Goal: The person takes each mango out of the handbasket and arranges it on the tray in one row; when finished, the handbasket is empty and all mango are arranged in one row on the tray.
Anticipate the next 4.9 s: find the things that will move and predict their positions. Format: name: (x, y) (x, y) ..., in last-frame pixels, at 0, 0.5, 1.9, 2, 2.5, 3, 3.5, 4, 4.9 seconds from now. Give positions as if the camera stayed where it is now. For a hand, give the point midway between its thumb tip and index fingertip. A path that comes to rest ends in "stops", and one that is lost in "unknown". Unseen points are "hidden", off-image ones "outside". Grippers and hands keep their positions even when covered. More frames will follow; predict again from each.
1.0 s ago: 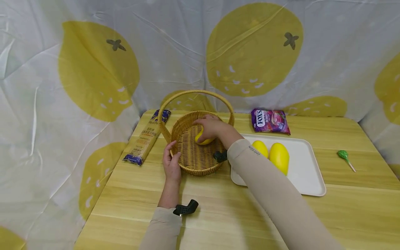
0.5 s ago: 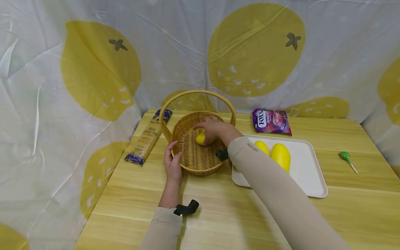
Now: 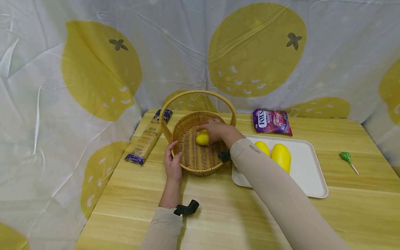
yellow mango: (205, 138) (205, 138) (200, 137) (199, 138) (206, 145) (215, 159) (235, 179) (264, 155) (302, 151)
right hand: (198, 137) (199, 137) (193, 138) (192, 138) (199, 144) (210, 157) (230, 178) (263, 148) (301, 136)

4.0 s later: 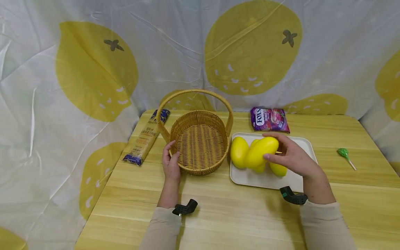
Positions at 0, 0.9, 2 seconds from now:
yellow mango: (261, 153) (300, 149) (300, 162)
right hand: (260, 147) (298, 134) (297, 147)

